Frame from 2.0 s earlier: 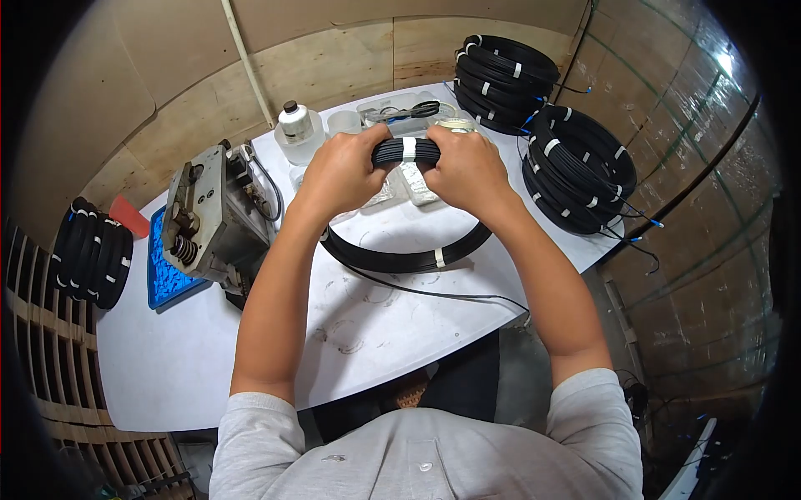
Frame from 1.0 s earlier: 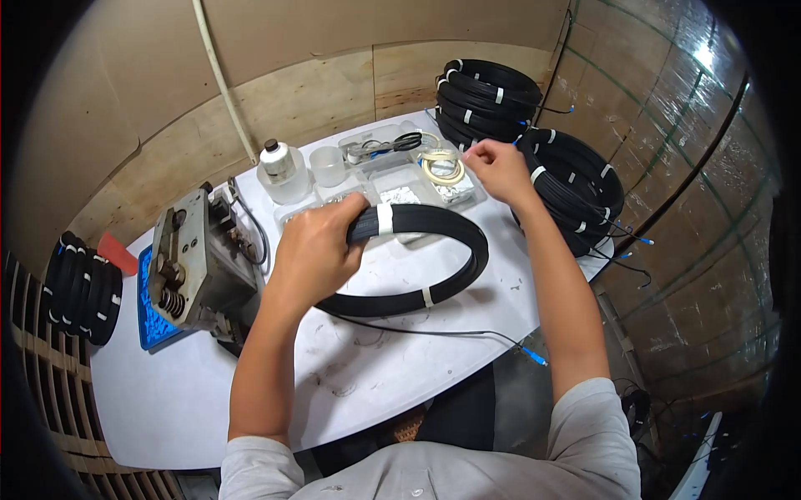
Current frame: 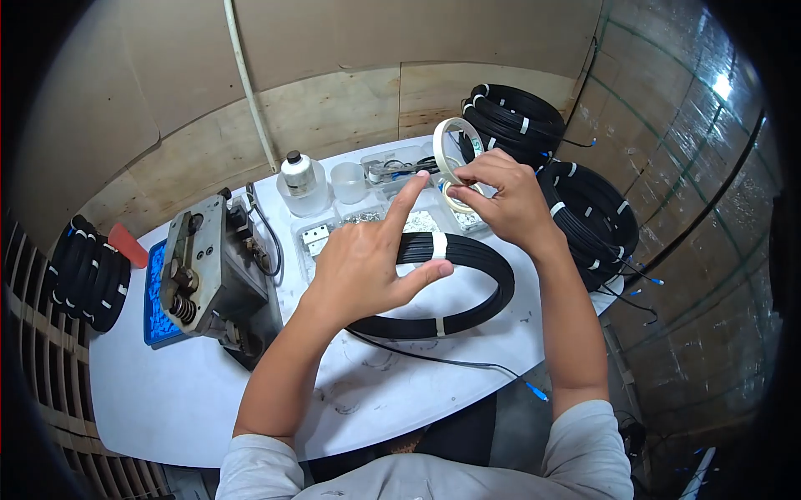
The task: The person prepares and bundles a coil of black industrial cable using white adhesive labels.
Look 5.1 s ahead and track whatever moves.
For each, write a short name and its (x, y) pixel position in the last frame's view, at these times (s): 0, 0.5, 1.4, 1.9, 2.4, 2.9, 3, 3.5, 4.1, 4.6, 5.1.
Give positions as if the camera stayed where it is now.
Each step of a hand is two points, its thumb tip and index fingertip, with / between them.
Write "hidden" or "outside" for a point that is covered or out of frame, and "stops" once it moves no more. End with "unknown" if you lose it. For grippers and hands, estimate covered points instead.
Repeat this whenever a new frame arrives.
roll of white adhesive tape: (458, 152) (465, 178) (419, 187) (405, 182) (392, 182) (466, 183) (462, 208) (440, 284) (440, 304) (409, 302) (416, 316)
left hand: (449, 269)/(416, 175) (448, 275)/(424, 193) (401, 215)/(393, 215) (394, 214)/(379, 208) (382, 221)/(376, 223) (396, 225)/(380, 221) (404, 242)/(388, 220) (392, 244)/(394, 218) (392, 240)/(411, 201) (400, 239)/(411, 213) (400, 248)/(418, 220)
right hand: (453, 194)/(457, 177) (446, 216)/(451, 198) (428, 220)/(430, 215) (416, 217)/(417, 209) (409, 208)/(405, 194) (478, 148)/(481, 141) (491, 138)/(488, 141) (452, 199)/(457, 195) (452, 213)/(461, 210) (453, 268)/(464, 263) (428, 295)/(444, 269)

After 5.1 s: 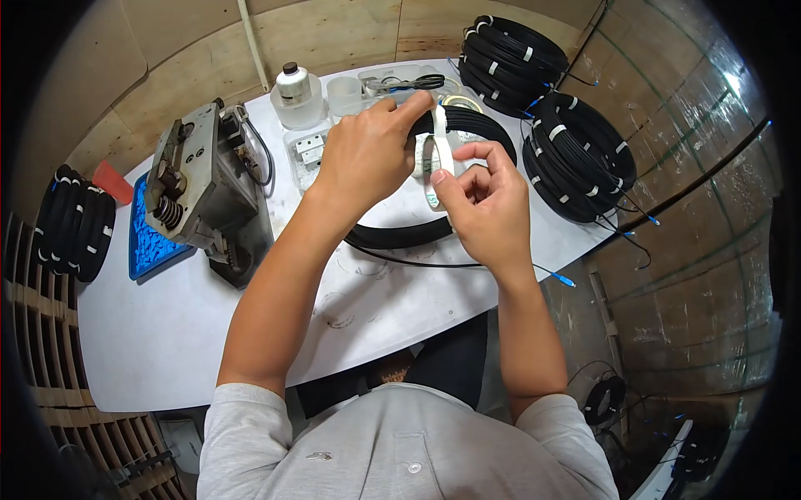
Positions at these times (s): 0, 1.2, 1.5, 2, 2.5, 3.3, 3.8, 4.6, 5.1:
roll of white adhesive tape: (434, 172) (441, 189) (431, 188) (432, 189) (427, 177) (428, 166) (432, 186) (439, 175) (443, 110)
left hand: (407, 134)/(427, 105) (412, 133)/(430, 108) (409, 132)/(424, 105) (406, 133)/(433, 103) (415, 145)/(422, 110) (428, 138)/(402, 120) (444, 150)/(425, 126) (445, 150)/(425, 130) (445, 153)/(423, 122)
right hand: (436, 177)/(452, 154) (440, 142)/(436, 155) (434, 141)/(431, 162) (438, 140)/(431, 156) (432, 140)/(423, 151) (454, 164)/(452, 161) (441, 105)/(425, 106) (418, 113)/(411, 135) (425, 104)/(424, 88)

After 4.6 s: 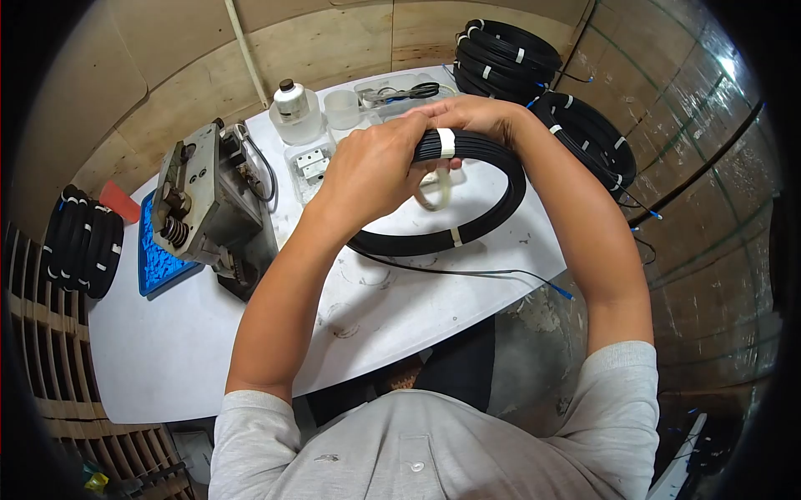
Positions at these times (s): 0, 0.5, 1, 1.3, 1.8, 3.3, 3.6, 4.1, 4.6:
roll of white adhesive tape: (433, 185) (433, 120) (426, 92) (432, 75) (454, 183) (466, 213) (471, 218) (454, 218) hidden
left hand: (436, 160)/(416, 142) (437, 163)/(413, 133) (434, 158)/(408, 140) (430, 154)/(405, 141) (427, 150)/(409, 135) (431, 151)/(417, 136) (427, 153)/(418, 137) (434, 154)/(424, 146) (457, 155)/(404, 159)
right hand: (408, 125)/(404, 147) (415, 116)/(414, 100) (424, 76)/(448, 65) (445, 78)/(472, 69) (434, 252)/(471, 239) (456, 148)/(445, 171) (458, 145)/(451, 171) (446, 159)/(447, 184) (443, 198)/(452, 208)

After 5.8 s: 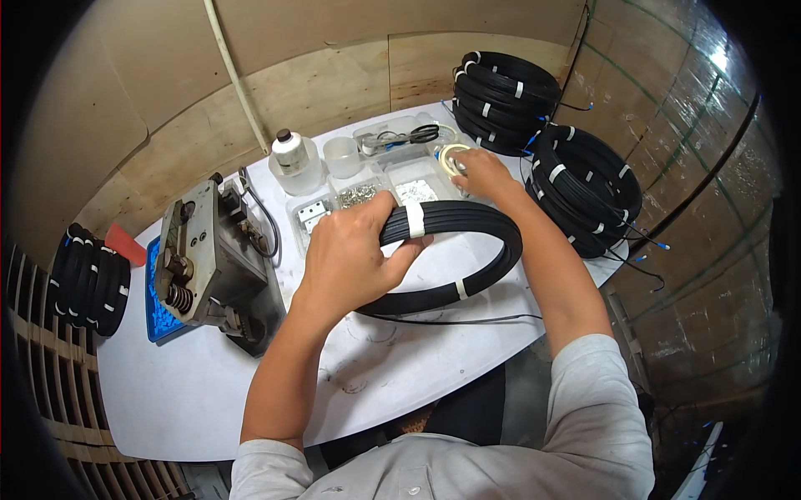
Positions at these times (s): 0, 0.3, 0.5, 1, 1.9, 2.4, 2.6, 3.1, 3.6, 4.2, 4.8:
black cable coil with white tape bands: (429, 256) (426, 257) (429, 258) (415, 269) (408, 215) (406, 232) (404, 226) (415, 229) (436, 213) (438, 237) (430, 250)
left hand: (415, 240)/(387, 232) (405, 226)/(383, 221) (410, 224)/(396, 217) (403, 222)/(382, 219) (315, 233)/(314, 257) (314, 246)/(316, 269) (315, 242)/(319, 264) (335, 236)/(345, 250) (354, 231)/(363, 244) (350, 243)/(348, 264) (432, 256)/(409, 206)
right hand: (456, 179)/(452, 155) (477, 157)/(457, 162) (457, 243)/(447, 215) (476, 218)/(497, 154) (510, 274)/(505, 253) (489, 256)/(526, 220) (504, 243)/(525, 202) (515, 277)/(510, 211) (511, 275)/(577, 207) (512, 240)/(528, 228) (488, 251)/(499, 233)

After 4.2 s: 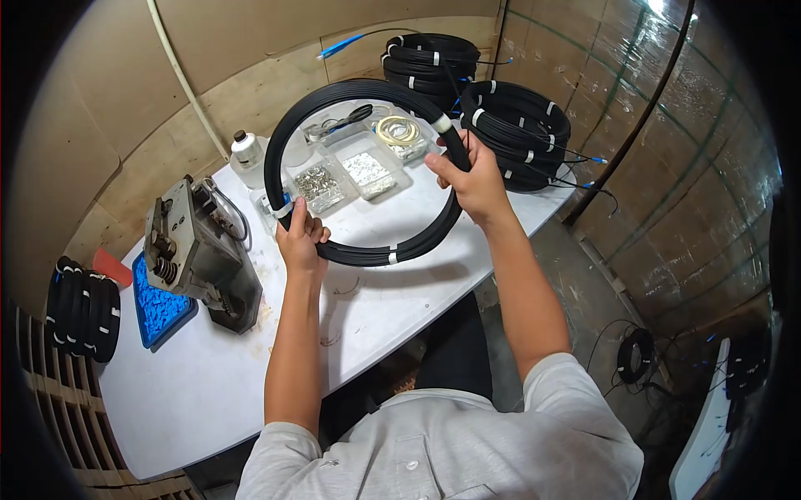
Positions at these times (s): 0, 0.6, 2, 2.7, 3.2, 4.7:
black cable coil with white tape bands: (367, 172) (368, 193) (370, 184) (375, 184) (376, 182) (386, 183)
left hand: (300, 197)/(301, 216) (345, 161)/(316, 122) (383, 146)/(381, 122) (368, 157)/(385, 128) (337, 165)/(335, 151) (374, 148)/(379, 128)
right hand: (424, 158)/(438, 148) (418, 183)/(424, 167) (420, 174)/(426, 155) (418, 157)/(410, 146) (425, 157)/(417, 142) (420, 152)/(416, 137)

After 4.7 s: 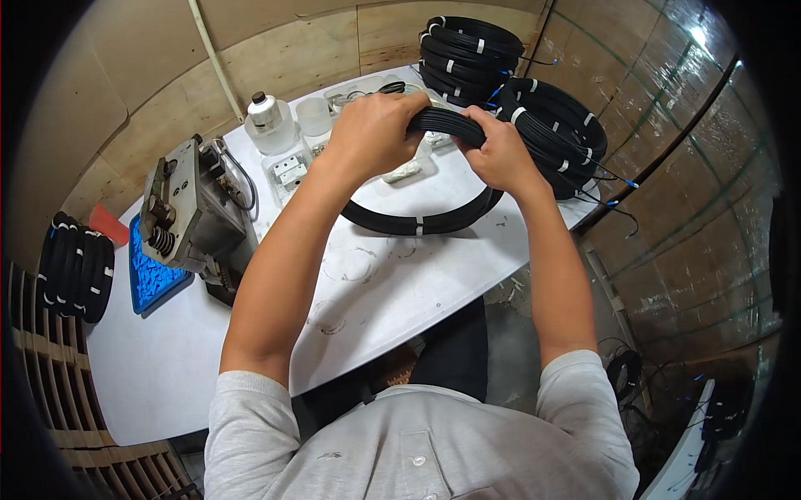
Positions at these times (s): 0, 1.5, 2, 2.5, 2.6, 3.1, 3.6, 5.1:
black cable coil with white tape bands: (418, 171) (402, 165) (405, 165) (406, 167) (407, 166) stops
left hand: (412, 132)/(420, 111) (406, 121)/(384, 108) (405, 127)/(401, 104) (371, 141)/(377, 120) (378, 137)/(381, 117) (409, 135)/(401, 125) (415, 126)/(406, 124) (419, 130)/(401, 120)
right hand: (459, 144)/(458, 127) (470, 165)/(489, 138) (463, 135)/(462, 109) (466, 138)/(470, 114) (469, 140)/(472, 116) (472, 141)/(478, 119) (460, 124)/(453, 100) (441, 133)/(449, 124)

